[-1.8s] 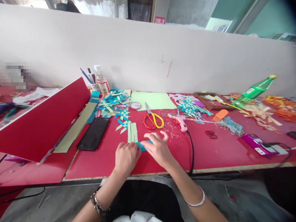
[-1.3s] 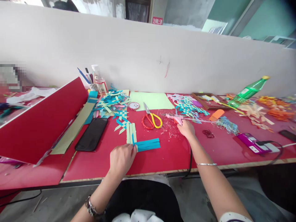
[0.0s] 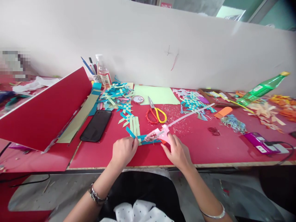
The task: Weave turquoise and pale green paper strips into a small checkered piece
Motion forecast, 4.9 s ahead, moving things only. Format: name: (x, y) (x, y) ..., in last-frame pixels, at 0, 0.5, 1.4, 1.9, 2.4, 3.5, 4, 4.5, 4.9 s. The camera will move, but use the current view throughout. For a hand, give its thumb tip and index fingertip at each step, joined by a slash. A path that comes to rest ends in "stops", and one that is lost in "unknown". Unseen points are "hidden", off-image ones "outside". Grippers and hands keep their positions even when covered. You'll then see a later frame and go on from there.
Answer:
pink hot glue gun: (160, 134) (159, 135) (167, 134) (172, 134) (181, 133) (187, 122) stops
left hand: (135, 139)/(131, 148) (135, 139)/(131, 148) (136, 139)/(131, 148) (136, 139)/(131, 148) (136, 139)/(131, 148) (134, 145)/(138, 143) (134, 148)/(138, 146) stops
right hand: (164, 144)/(167, 134) (164, 143)/(165, 135) (174, 143)/(173, 134) (179, 142)/(179, 134) (187, 143)/(188, 135) (184, 126)/(192, 121) (149, 154)/(143, 144) (156, 151)/(152, 143) (156, 152)/(154, 143)

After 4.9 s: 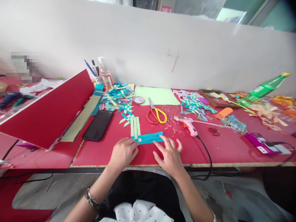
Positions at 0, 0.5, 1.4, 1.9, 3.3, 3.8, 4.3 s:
pink hot glue gun: (187, 123) (187, 123) (187, 123) (187, 123) (187, 119) (160, 130) (158, 130)
left hand: (134, 146)/(138, 145) (135, 147)/(139, 145) (134, 147)/(138, 146) (137, 140)/(137, 136) (136, 133)/(131, 141) stops
right hand: (156, 151)/(153, 142) (149, 151)/(147, 142) (163, 146)/(163, 140) (160, 134)/(156, 133) (189, 126)/(189, 123) (161, 140)/(166, 130) (160, 140)/(163, 131)

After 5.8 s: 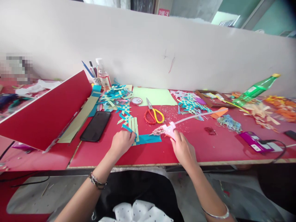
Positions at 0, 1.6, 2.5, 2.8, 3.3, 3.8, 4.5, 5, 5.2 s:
turquoise and pale green woven paper piece: (139, 138) (138, 137) (138, 136) (138, 137) (138, 138) (138, 137) (138, 137) (135, 141) (134, 143)
pink hot glue gun: (167, 130) (181, 121) stops
left hand: (133, 133)/(130, 142) (135, 134)/(131, 142) (135, 140)/(136, 140) (135, 140)/(136, 140) (135, 140)/(136, 140) (135, 140)/(136, 140) (132, 143)/(127, 126) (127, 144)/(128, 130) (124, 142)/(126, 130)
right hand: (172, 139)/(173, 131) (185, 127)/(182, 122) (140, 148)/(141, 136) (146, 146)/(147, 136) (152, 143)/(154, 134) (155, 143)/(155, 134) (147, 147)/(148, 133) (141, 157)/(142, 141) (152, 147)/(151, 137)

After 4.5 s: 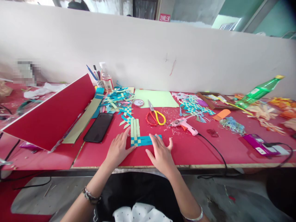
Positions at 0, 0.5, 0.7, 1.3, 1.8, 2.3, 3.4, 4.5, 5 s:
turquoise and pale green woven paper piece: (140, 139) (137, 142) (136, 144) (136, 144) (136, 140) (136, 140) (136, 139) (134, 140) (134, 140)
pink hot glue gun: (183, 124) (183, 124) (183, 124) (182, 122) (182, 122) (182, 122) (183, 115) (141, 124) (141, 122)
left hand: (134, 145)/(130, 127) (129, 145)/(130, 131) (126, 144)/(128, 131) (135, 126)/(135, 125) (136, 123)/(135, 124) (136, 122)/(133, 124) (127, 149)/(133, 149) (127, 151)/(131, 152) (127, 151)/(131, 152)
right hand: (149, 149)/(149, 135) (143, 158)/(144, 142) (154, 148)/(153, 138) (188, 132)/(193, 127) (190, 131)/(190, 128) (190, 131)/(191, 127) (186, 126)/(190, 119) (148, 130)/(150, 123) (150, 128)/(150, 122)

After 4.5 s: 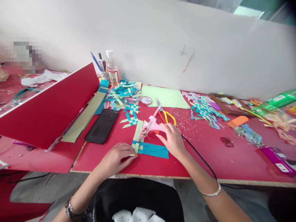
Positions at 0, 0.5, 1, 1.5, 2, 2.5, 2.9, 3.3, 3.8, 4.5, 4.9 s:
pink hot glue gun: (151, 126) (152, 125) (153, 121) (154, 116) (156, 112) (155, 110) (156, 106) (189, 107) (198, 119) (196, 122) (198, 123)
left hand: (133, 157)/(138, 158) (134, 157)/(138, 158) (134, 157)/(138, 158) (133, 157)/(138, 158) (133, 157)/(138, 158) (133, 158)/(137, 158) (133, 157)/(138, 158) (136, 151)/(140, 151) (135, 139)/(138, 134) (137, 138)/(140, 133) (135, 142)/(138, 134)
right hand: (158, 134)/(159, 125) (159, 131)/(160, 124) (160, 127)/(161, 121) (161, 123)/(162, 116) (161, 118)/(163, 113) (162, 115)/(163, 110) (162, 113)/(164, 108) (186, 114)/(195, 108) (197, 125)/(205, 122) (194, 127)/(201, 126) (197, 127)/(203, 128)

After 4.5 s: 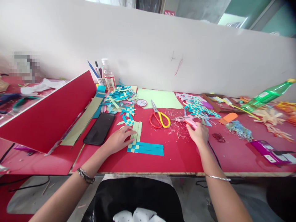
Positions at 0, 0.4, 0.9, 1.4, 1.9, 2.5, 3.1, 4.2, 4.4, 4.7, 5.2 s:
turquoise and pale green woven paper piece: (139, 144) (138, 144) (138, 144) (138, 143) (139, 143) (138, 143) (139, 140) (135, 139) (134, 138) (134, 136) (146, 136)
left hand: (133, 139)/(136, 134) (131, 142)/(134, 134) (132, 146)/(134, 134) (132, 146)/(132, 134) (132, 146)/(133, 136) (134, 150)/(134, 136) (135, 151)/(133, 141) (130, 147)/(130, 143) (130, 146)/(130, 143) (134, 147)/(132, 142) (144, 138)/(143, 138)
right hand: (187, 125)/(194, 125) (190, 126)/(196, 126) (164, 130)/(157, 127) (147, 135)/(135, 135) (147, 126)/(137, 127) (148, 120)/(139, 117) (164, 142)/(157, 140) (134, 147)/(133, 144) (134, 146)/(133, 144) (135, 143)/(136, 146) (181, 131)/(176, 128)

